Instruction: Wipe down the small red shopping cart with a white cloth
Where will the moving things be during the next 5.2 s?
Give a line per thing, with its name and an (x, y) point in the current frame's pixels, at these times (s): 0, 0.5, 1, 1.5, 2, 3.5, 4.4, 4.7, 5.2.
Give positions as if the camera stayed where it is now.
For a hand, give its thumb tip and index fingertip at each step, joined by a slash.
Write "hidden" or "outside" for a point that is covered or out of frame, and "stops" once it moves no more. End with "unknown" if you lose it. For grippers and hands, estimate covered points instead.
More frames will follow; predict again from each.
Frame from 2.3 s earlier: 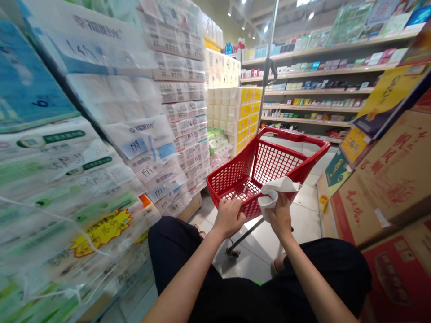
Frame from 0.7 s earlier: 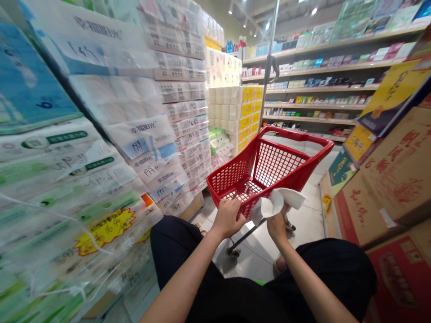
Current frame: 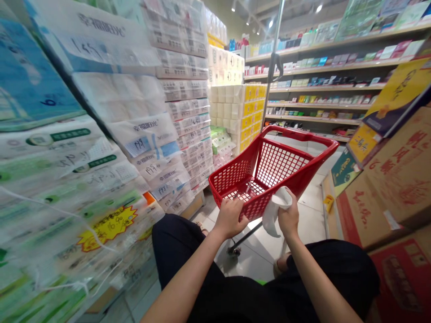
white cloth: (277, 207) (271, 211) (274, 208) (271, 213) (267, 216) (254, 232) (257, 231) (261, 225) (262, 222)
right hand: (281, 203)/(285, 189) (268, 216)/(269, 197) (276, 212)/(270, 195) (270, 221)/(264, 202) (266, 221)/(264, 201) (256, 225)/(250, 205) (259, 224)/(256, 205) (268, 230)/(262, 208) (263, 216)/(261, 201)

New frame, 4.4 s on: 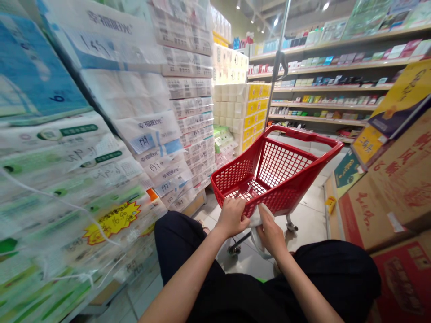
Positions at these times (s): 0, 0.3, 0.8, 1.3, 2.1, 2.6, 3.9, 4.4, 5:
white cloth: (259, 229) (263, 224) (264, 220) (267, 223) (267, 217) (268, 221) (272, 218) (272, 221) (284, 218)
right hand: (260, 223)/(259, 203) (270, 228)/(265, 206) (265, 215)/(263, 200) (273, 221)/(273, 202) (268, 221)/(269, 203) (270, 217)/(268, 202) (274, 214)/(271, 200) (280, 216)/(279, 200) (298, 203)/(305, 200)

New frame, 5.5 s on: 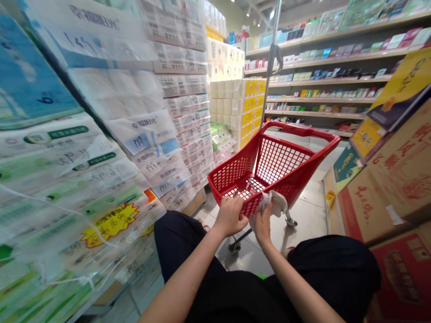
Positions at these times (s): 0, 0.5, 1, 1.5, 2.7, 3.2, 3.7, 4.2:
white cloth: (271, 209) (256, 203) (292, 179) (259, 198) (271, 196) (268, 198) (270, 202) (275, 195)
left hand: (243, 216)/(245, 209) (244, 216)/(245, 210) (243, 214)/(243, 209) (243, 216)/(244, 205) (243, 218)/(244, 200) (235, 208)/(236, 199) (245, 210)/(248, 200) (244, 196)/(241, 194)

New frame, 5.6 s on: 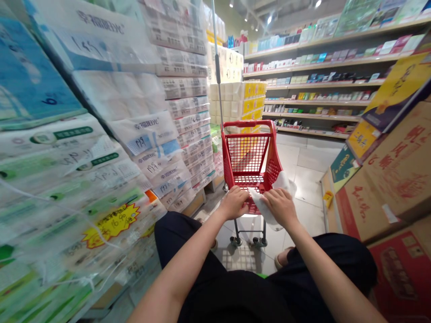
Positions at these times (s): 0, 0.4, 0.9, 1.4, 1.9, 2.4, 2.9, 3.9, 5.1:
small red shopping cart: (251, 171) (251, 171) (252, 170) (251, 170) (253, 171) (256, 173) (259, 172) stops
white cloth: (271, 199) (275, 196) (264, 200) (243, 199) (242, 196) (247, 199) (240, 177) (242, 182) (255, 198)
left hand: (248, 205)/(248, 201) (254, 209)/(255, 197) (250, 197)/(251, 182) (267, 205)/(267, 199) (242, 198)/(243, 198) (254, 207)/(257, 204) (243, 177)/(245, 176) (245, 181)/(252, 180) (259, 206)/(267, 202)
right hand: (264, 199)/(265, 199) (268, 199)/(264, 196) (286, 192)/(279, 179) (276, 196)/(268, 188) (275, 194)/(269, 187) (271, 198)/(266, 192) (273, 197)/(273, 201) (275, 199)/(272, 202) (279, 198)/(278, 202)

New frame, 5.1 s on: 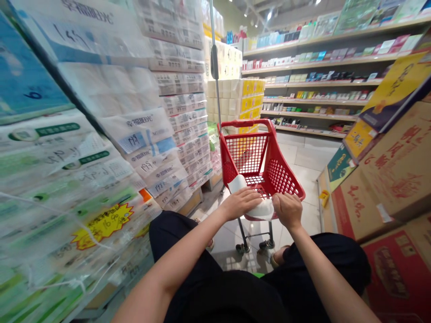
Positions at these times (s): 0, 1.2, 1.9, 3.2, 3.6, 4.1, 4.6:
white cloth: (251, 198) (246, 198) (244, 190) (239, 183) (243, 195) stops
left hand: (255, 206)/(263, 203) (245, 200)/(253, 195) (249, 188)/(246, 173) (240, 181)/(233, 169) (252, 203)/(249, 186) (259, 210)/(266, 204) (245, 200)/(248, 197)

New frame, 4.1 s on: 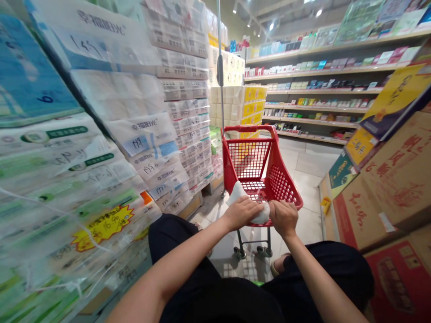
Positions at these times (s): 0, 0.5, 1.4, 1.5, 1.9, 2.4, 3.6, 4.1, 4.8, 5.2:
small red shopping cart: (257, 177) (257, 177) (250, 179) (247, 178) (243, 180) (248, 180) (246, 180) stops
white cloth: (248, 203) (246, 201) (256, 204) (252, 198) (223, 178) (244, 190) (248, 192) (224, 174) (248, 193) (228, 180)
left hand: (259, 215)/(266, 210) (246, 205)/(249, 202) (267, 209)/(271, 203) (259, 201)/(264, 197) (232, 180)/(234, 176) (255, 196)/(258, 187) (261, 200)/(265, 191) (231, 177)/(231, 170) (265, 207)/(269, 196) (233, 182)/(233, 174)
right hand: (271, 204)/(270, 208) (270, 204)/(269, 207) (275, 197)/(269, 197) (276, 196)/(269, 192) (273, 195)/(271, 198) (262, 197)/(266, 201) (266, 198)/(271, 200) (264, 197)/(269, 202) (266, 198)/(266, 187) (263, 199)/(266, 183)

